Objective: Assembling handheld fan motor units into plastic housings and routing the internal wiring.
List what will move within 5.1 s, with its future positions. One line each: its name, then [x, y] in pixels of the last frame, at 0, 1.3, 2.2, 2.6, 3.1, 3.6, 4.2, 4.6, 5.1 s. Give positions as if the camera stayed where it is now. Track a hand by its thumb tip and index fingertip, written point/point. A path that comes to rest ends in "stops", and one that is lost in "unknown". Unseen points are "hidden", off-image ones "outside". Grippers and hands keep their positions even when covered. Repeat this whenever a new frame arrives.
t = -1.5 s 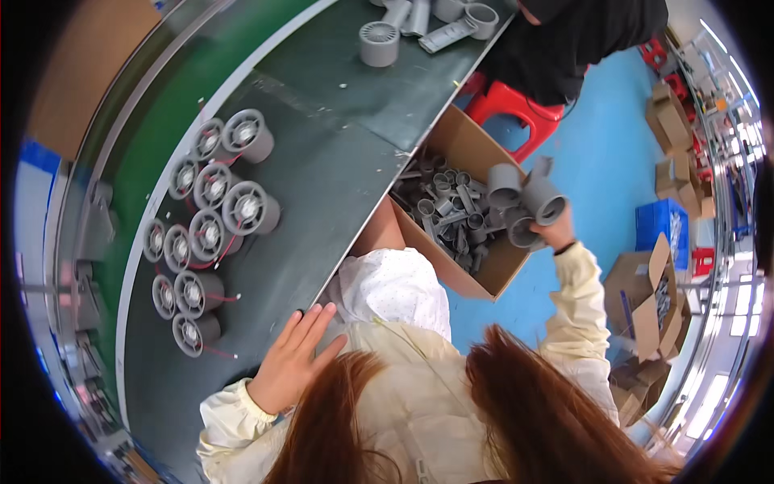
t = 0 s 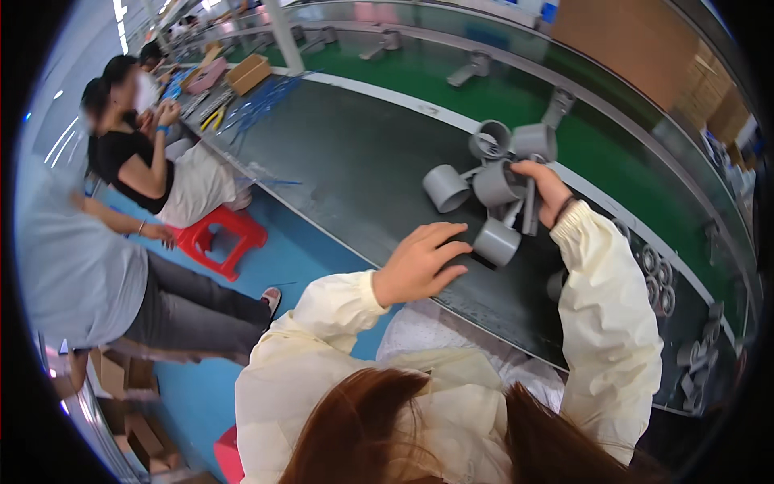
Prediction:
bunch of gray fan housings: [496, 179] [478, 182] stops
gray fan housing with handle: [497, 237] [502, 261] [524, 290] [535, 301] stops
gray fan housing with handle: [447, 188] [428, 159] stops
gray fan housing with handle: [498, 184] [484, 160] stops
round fan motor with red wire: [585, 275] [585, 275] [604, 308] [609, 315] [593, 325] [591, 323] [588, 325] [586, 323] [582, 320]
left hand: [458, 275]/[468, 249] [483, 321]/[494, 254] [465, 293]/[507, 277] [489, 310]/[523, 289] [532, 334]/[531, 325] [531, 336]/[529, 348] [533, 335]/[535, 350] [538, 341]/[539, 351] [530, 337]/[518, 343]
right hand: [508, 163]/[500, 165] [503, 322]/[510, 276] [577, 325]/[602, 289] [578, 328]/[610, 292] [560, 345]/[588, 309] [549, 349]/[581, 330] [542, 358]/[578, 346] [538, 367]/[579, 345] [543, 355]/[573, 338]

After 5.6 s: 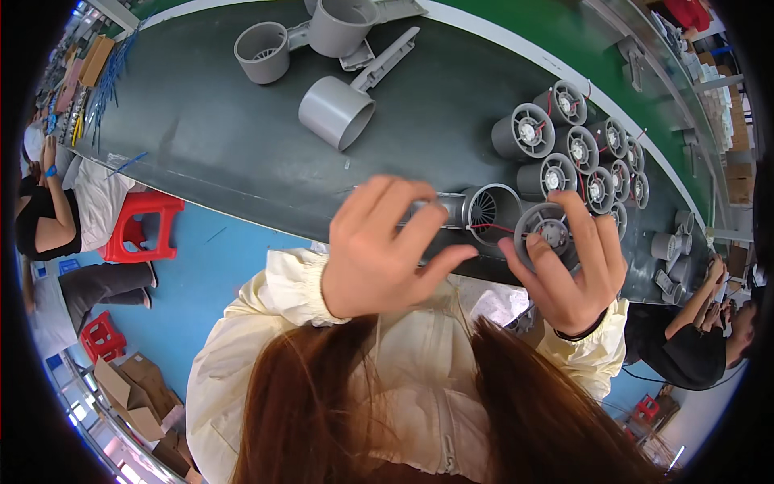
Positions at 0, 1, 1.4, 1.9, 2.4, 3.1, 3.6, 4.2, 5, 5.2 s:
gray fan housing with handle: [466, 212] [467, 213] [472, 214] [471, 213] [462, 212] [448, 213] [450, 209] [456, 214] [452, 218] [453, 222]
round fan motor with red wire: [544, 236] [533, 221] [540, 222] [513, 220] [498, 210] [489, 210] [492, 217] [500, 213] [493, 225] [493, 230]
left hand: [453, 248]/[436, 221] [449, 240]/[461, 205] [452, 239]/[458, 207] [454, 235]/[457, 214] [442, 229]/[443, 214] [436, 215]/[437, 207] [439, 208]/[442, 201] [440, 213]/[441, 204] [428, 216]/[431, 207] [427, 222]/[431, 212]
right hand: [524, 243]/[543, 239] [509, 235]/[524, 225] [511, 235]/[530, 229] [489, 245]/[506, 230] [467, 227]/[490, 201] [495, 254]/[475, 178] [475, 255]/[485, 193] [487, 256]/[505, 223] [476, 268]/[497, 239] [470, 281]/[498, 242]

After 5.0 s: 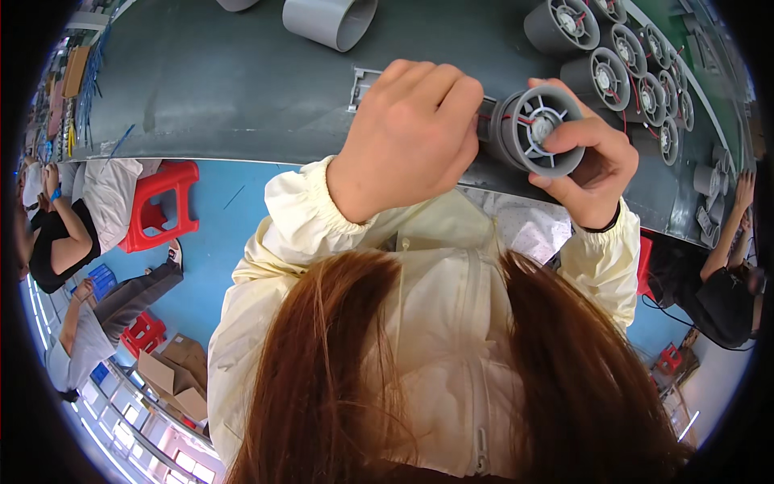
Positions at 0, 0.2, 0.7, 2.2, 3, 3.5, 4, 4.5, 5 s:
gray fan housing with handle: [490, 123] [489, 123] [488, 107] [498, 115] [540, 142] hidden outside hidden hidden
round fan motor with red wire: [541, 131] [541, 134] [534, 126] [547, 107] [598, 149] hidden hidden hidden hidden
left hand: [461, 123]/[463, 110] [460, 130]/[464, 116] [430, 135]/[437, 119] [441, 146]/[427, 144] [423, 199]/[397, 149] outside outside outside outside
right hand: [525, 185]/[547, 148] [519, 201]/[549, 150] [515, 177]/[533, 109] [484, 175]/[515, 111] [465, 181]/[512, 121] [475, 165]/[499, 141] [479, 150]/[495, 139] [487, 160]/[500, 143] [583, 142]/[604, 125]

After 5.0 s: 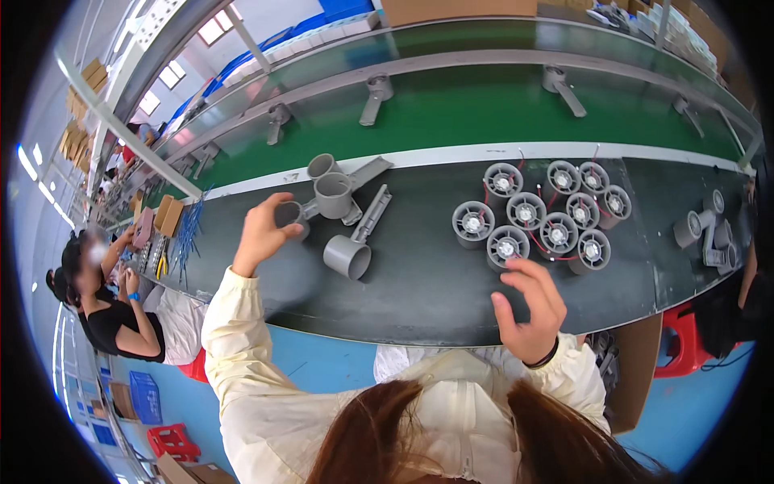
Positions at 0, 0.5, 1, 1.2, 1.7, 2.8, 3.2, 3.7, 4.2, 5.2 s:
gray fan housing with handle: [291, 219] [274, 240] [423, 296] [411, 290] [419, 284] [448, 300] stops
round fan motor with red wire: [473, 223] [473, 223] [467, 239] [471, 276] [487, 298] [484, 345] [492, 346] [491, 347] [506, 328] [488, 354]
left hand: [297, 232]/[291, 197] [256, 266]/[244, 209] [389, 300]/[442, 272] [386, 293]/[436, 286] [408, 319]/[410, 262] [449, 346]/[443, 324] [448, 345]/[450, 343] [441, 348]/[436, 361] [448, 337]/[449, 355] [458, 337]/[453, 347]
right hand: [500, 297]/[507, 280] [487, 256]/[489, 219] [471, 260]/[453, 219] [485, 293]/[452, 267] [463, 325]/[474, 282] [473, 355]/[471, 325] [477, 360]/[477, 325] [474, 364]/[481, 329] [490, 352]/[490, 323] [477, 372]/[476, 347]

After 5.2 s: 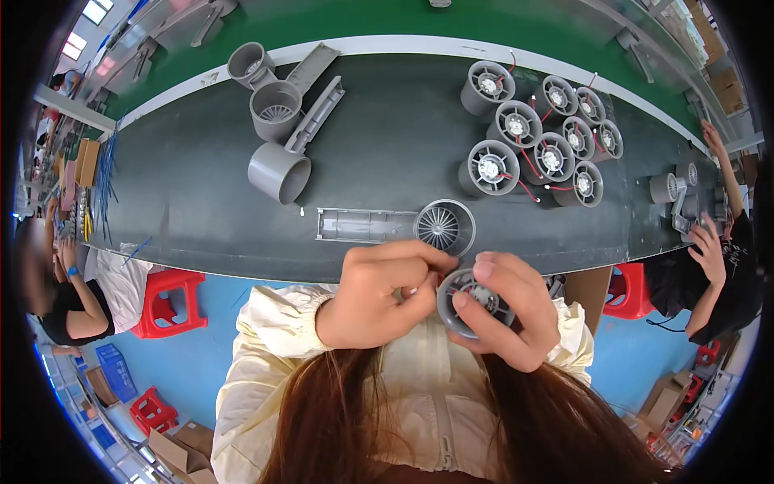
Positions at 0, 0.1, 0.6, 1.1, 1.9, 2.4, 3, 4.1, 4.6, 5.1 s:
gray fan housing with handle: [414, 226] [414, 226] [414, 226] [415, 229] [406, 229] [408, 238] [411, 239] [420, 247] [417, 251] [389, 255]
round fan motor with red wire: [474, 302] [475, 297] [510, 250] [506, 227] [465, 212] [465, 197] [487, 223] [470, 251] [457, 254] [426, 251]
left hand: [434, 280]/[427, 293] [432, 275]/[425, 281] [378, 248]/[357, 225] [399, 257]/[398, 228] [411, 238]/[406, 231] [407, 235]/[402, 228] [401, 239]/[405, 230] [390, 262]/[381, 250] [372, 257]/[377, 252] [359, 262]/[348, 257]
right hand: [455, 319]/[462, 297] [452, 313]/[460, 290] [487, 269]/[481, 244] [480, 253]/[467, 226] [435, 257]/[435, 222] [430, 255]/[443, 220] [443, 274]/[453, 239] [426, 267]/[450, 207] [422, 269]/[439, 208] [418, 287]/[450, 225]

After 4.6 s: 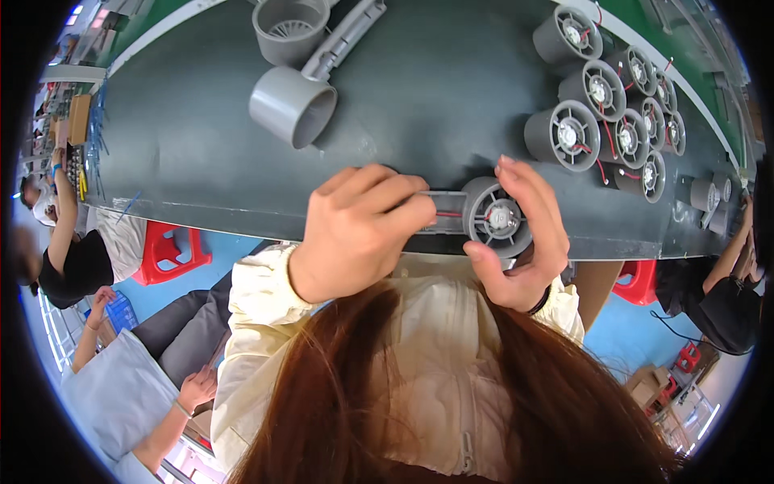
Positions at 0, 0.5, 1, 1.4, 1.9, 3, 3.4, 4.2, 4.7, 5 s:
gray fan housing with handle: [460, 213] [437, 225] hidden hidden hidden hidden hidden hidden hidden hidden
gray fan housing with handle: [291, 28] [291, 28] [291, 28] [291, 28] [291, 28] [376, 35] [458, 188] [488, 202] [505, 202] [531, 214]
round fan motor with red wire: [497, 218] [477, 221] hidden hidden hidden hidden hidden hidden hidden hidden
round fan motor with red wire: [564, 136] [564, 136] [564, 136] [564, 136] [564, 136] [564, 136] [564, 136] [578, 204] [611, 255] [597, 285]
left hand: [409, 218]/[417, 215] [394, 226]/[382, 221] outside outside outside [387, 117]/[326, 88] [491, 265]/[467, 249] [529, 265]/[519, 179] [500, 242]/[518, 167] [522, 283]/[528, 195]
right hand: [468, 241]/[504, 174] [457, 258]/[507, 192] [474, 219]/[490, 196] [480, 209]/[494, 194] [464, 218]/[480, 202] [540, 175]/[579, 147] [528, 148]/[570, 106] [544, 206]/[594, 174] [586, 268]/[617, 213] [569, 290]/[590, 244]

